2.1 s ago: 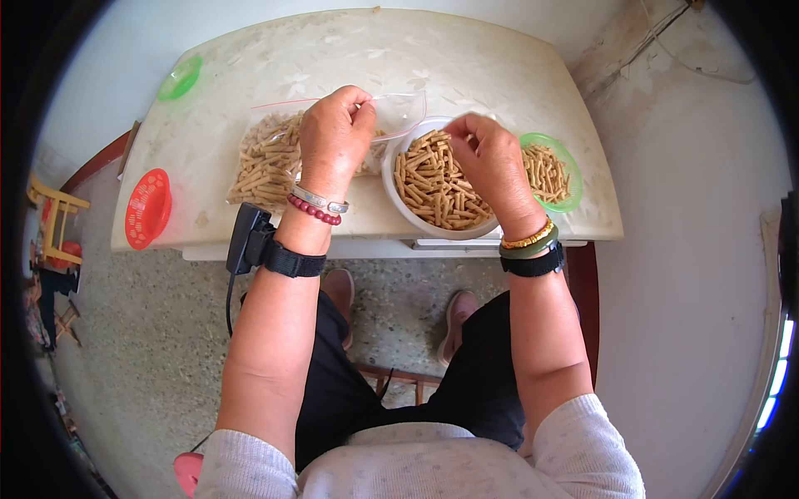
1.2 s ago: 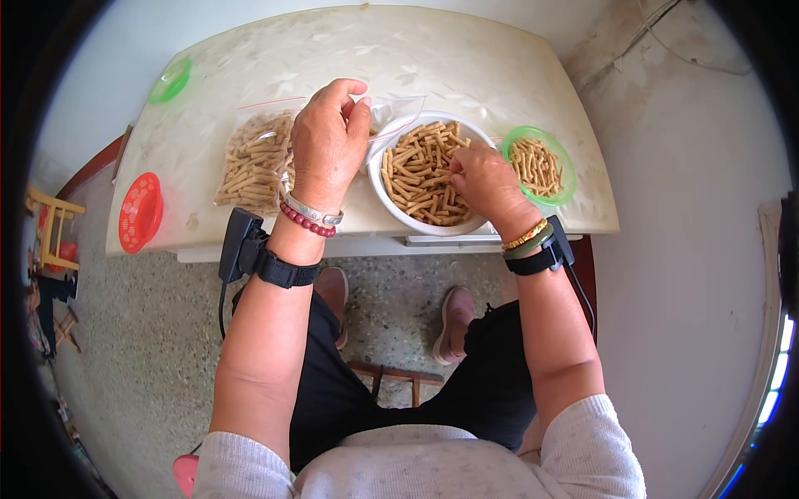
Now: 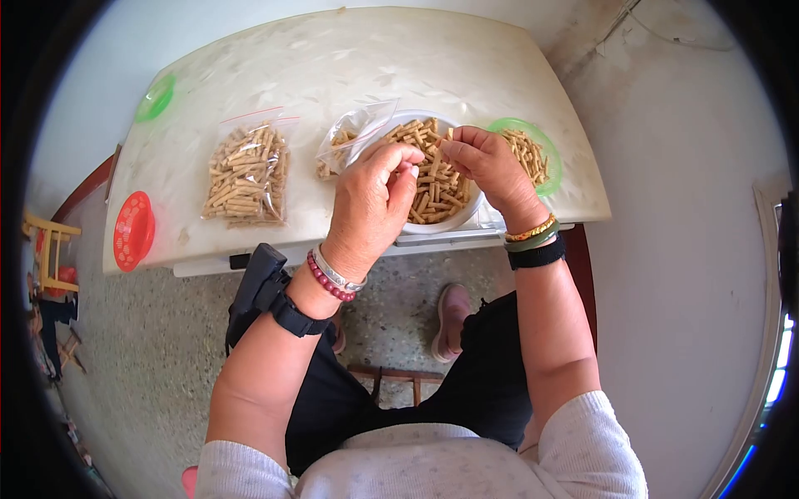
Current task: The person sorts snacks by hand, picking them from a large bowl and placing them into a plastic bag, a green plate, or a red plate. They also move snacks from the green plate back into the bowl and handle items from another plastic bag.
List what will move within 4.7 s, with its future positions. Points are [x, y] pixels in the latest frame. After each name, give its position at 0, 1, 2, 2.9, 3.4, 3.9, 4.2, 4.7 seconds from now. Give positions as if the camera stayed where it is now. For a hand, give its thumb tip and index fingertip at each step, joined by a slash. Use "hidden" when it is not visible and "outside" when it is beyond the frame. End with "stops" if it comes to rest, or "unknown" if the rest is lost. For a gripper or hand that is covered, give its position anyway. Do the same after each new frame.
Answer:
tan snack stick: [443, 140] [429, 152] [422, 148] [419, 145] [436, 113] [347, 121] hidden hidden
left hand: [410, 163]/[417, 153] [426, 165]/[432, 172] [407, 157]/[411, 158] [407, 159]/[411, 166] [341, 120]/[338, 111] [339, 115]/[335, 114] [323, 106]/[322, 108] [338, 112]/[336, 102]
right hand: [444, 146]/[441, 151] [465, 134]/[460, 134] [441, 137]/[429, 134] [434, 141]/[426, 134] [438, 118]/[436, 123] [358, 127]/[363, 119] [376, 119]/[380, 114] [459, 136]/[451, 127]

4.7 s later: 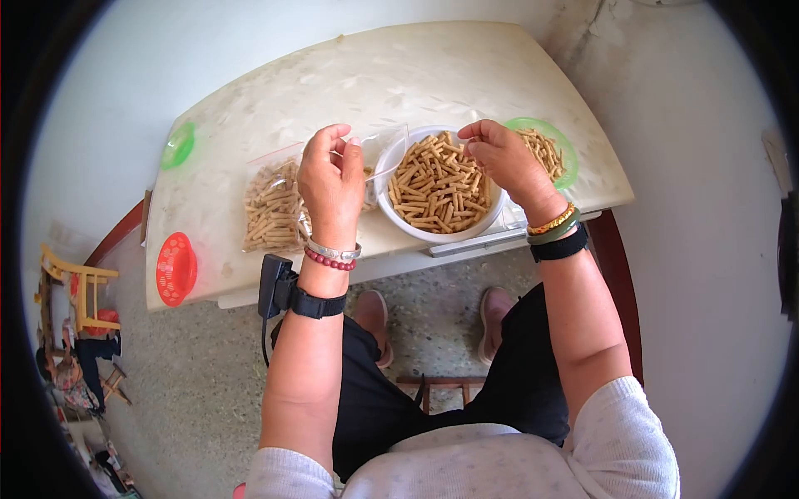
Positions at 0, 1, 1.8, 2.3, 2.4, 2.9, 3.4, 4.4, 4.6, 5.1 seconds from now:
tan snack stick: hidden hidden [440, 174] [450, 164] [448, 165] [422, 177] [412, 170] [546, 129] hidden hidden
left hand: [354, 142]/[350, 133] [506, 319]/[521, 311] [469, 241]/[479, 238] [443, 212]/[448, 209] [429, 198]/[431, 189] [412, 172]/[411, 170] [397, 167]/[398, 163] [387, 169]/[392, 165] [389, 169]/[395, 165] [403, 175]/[412, 178]
right hand: [470, 146]/[461, 138] [476, 202]/[478, 197] [449, 180]/[442, 174] [456, 176]/[445, 156] [454, 178]/[443, 156] [435, 189]/[428, 170] [427, 178]/[425, 183] [552, 136]/[553, 136] [554, 146]/[557, 146] [462, 187]/[459, 183]

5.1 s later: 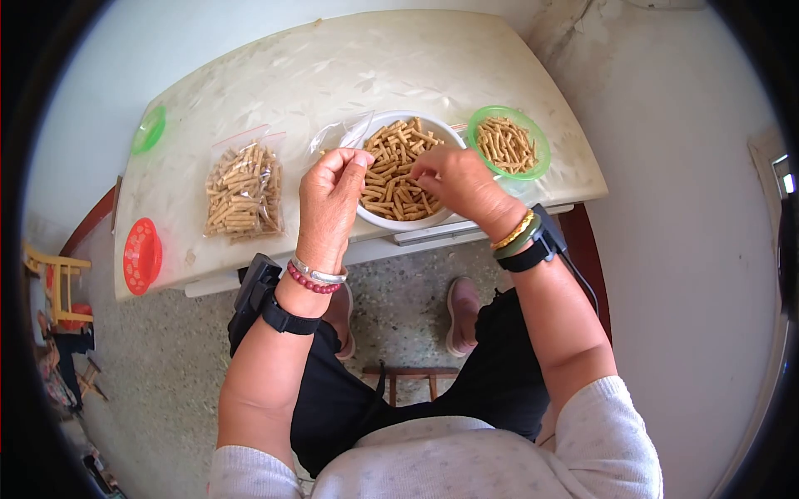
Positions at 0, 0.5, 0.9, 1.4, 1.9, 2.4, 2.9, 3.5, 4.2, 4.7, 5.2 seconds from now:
partly filled clear zip bag: [336, 138] [336, 138] [336, 138] [336, 138] [336, 138] [336, 138] [336, 138] [336, 138] [323, 158] [312, 147] [324, 156]
tan snack stick: hidden hidden hidden hidden [400, 162] [395, 162] [387, 161] [388, 164] [337, 133] hidden hidden
left hand: [364, 158]/[373, 161] [366, 166]/[374, 168] [373, 165]/[381, 168] [373, 165]/[381, 168] [385, 173]/[394, 175] [387, 175]/[388, 177] [374, 161]/[380, 163] [371, 169]/[373, 164] [325, 137]/[322, 131] [310, 114]/[315, 114] [322, 127]/[323, 127]
right hand: [427, 172]/[424, 168] [405, 190]/[402, 179] [404, 186]/[401, 184] [404, 181]/[402, 177] [411, 153]/[402, 140] [400, 168]/[390, 157] [395, 174]/[402, 166] [393, 175]/[396, 161] [350, 134]/[347, 122] [417, 120]/[416, 114] [421, 146]/[424, 130]

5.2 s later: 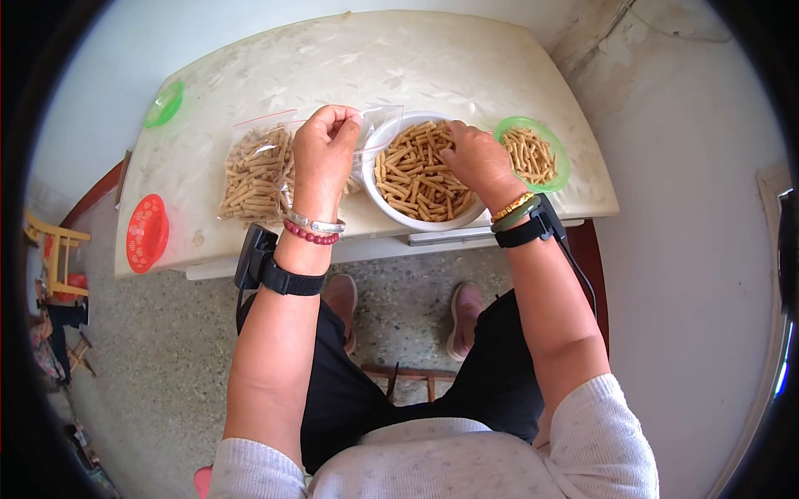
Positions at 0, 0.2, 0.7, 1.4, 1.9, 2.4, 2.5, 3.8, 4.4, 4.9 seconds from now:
tan snack stick: hidden hidden [426, 169] [430, 152] [449, 136] [438, 149] [433, 147] [427, 157] [432, 154] [419, 160]
left hand: [357, 118]/[358, 118] [360, 121]/[361, 121] [356, 119]/[360, 118] [356, 117]/[356, 103] [427, 171]/[429, 162] [432, 164]/[434, 169] [428, 162]/[432, 169] [416, 161]/[423, 157] [415, 160]/[420, 157] [407, 154]/[413, 161]
right hand: [450, 149]/[454, 133] [446, 152]/[455, 136] [433, 168]/[433, 162] [435, 147]/[428, 148] [457, 130]/[445, 122] [446, 140]/[433, 133] [446, 142]/[433, 135] [430, 162]/[434, 154] [435, 161]/[443, 154] [433, 171]/[439, 160]

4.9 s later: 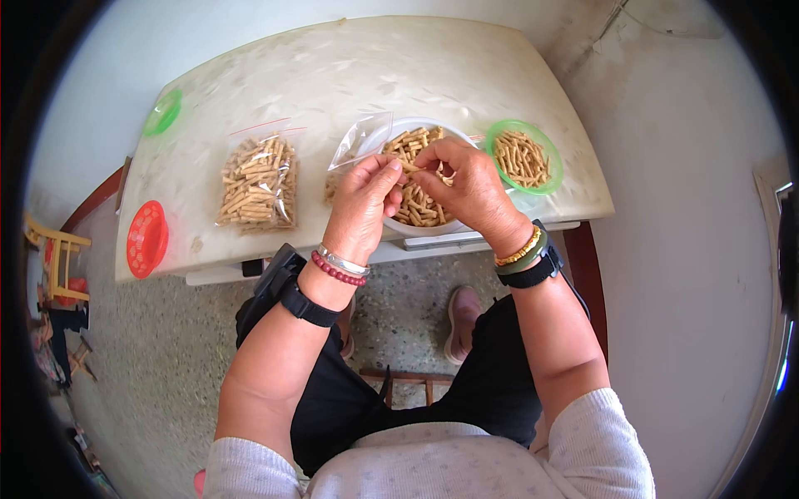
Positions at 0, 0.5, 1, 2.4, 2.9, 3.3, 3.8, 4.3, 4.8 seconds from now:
tan snack stick: [408, 166] [366, 135] hidden hidden hidden hidden hidden hidden hidden
left hand: [397, 161]/[402, 168] [427, 203]/[429, 199] [444, 266]/[443, 265] [407, 166]/[408, 164] [404, 172]/[410, 167] [413, 177]/[421, 175] [408, 172]/[415, 166] [410, 169]/[415, 170] [397, 164]/[400, 170]
right hand: [422, 176]/[428, 166] [389, 135]/[384, 123] [446, 158]/[447, 157] [431, 173]/[439, 162] [431, 175]/[431, 152] [421, 180]/[423, 165] [422, 178]/[430, 169] [422, 181]/[431, 172] [424, 179]/[428, 164]

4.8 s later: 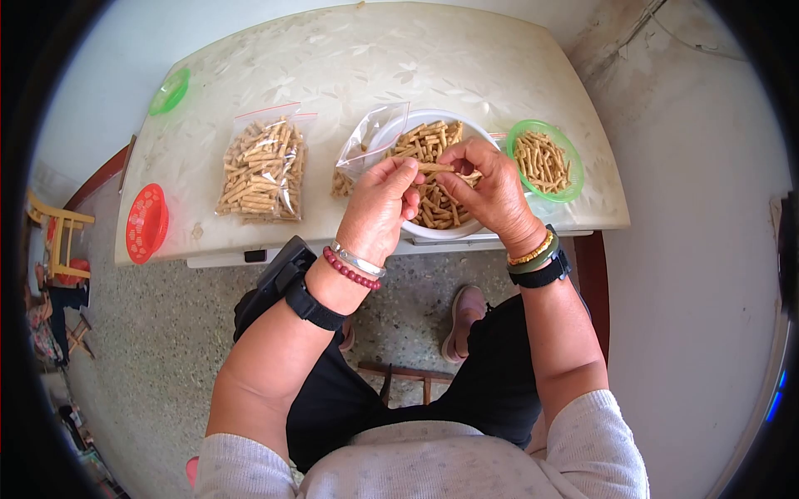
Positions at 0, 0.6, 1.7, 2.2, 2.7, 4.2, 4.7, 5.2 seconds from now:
tan snack stick: [434, 167] [387, 125] hidden hidden hidden hidden hidden hidden
tan snack stick: hidden hidden hidden [455, 163] [446, 164] [436, 165] [440, 158] hidden
left hand: [414, 161]/[416, 168] [454, 226]/[458, 221] [483, 259]/[468, 261] [439, 181]/[442, 181] [443, 180]/[447, 185] [421, 164]/[429, 162] [432, 175]/[440, 175] [458, 233]/[459, 232]
right hand: [442, 180]/[448, 164] [407, 128]/[406, 114] [469, 170]/[468, 167] [464, 152]/[452, 154] [457, 159]/[443, 156] [442, 178]/[444, 158] [452, 151]/[452, 144] [419, 123]/[414, 113]

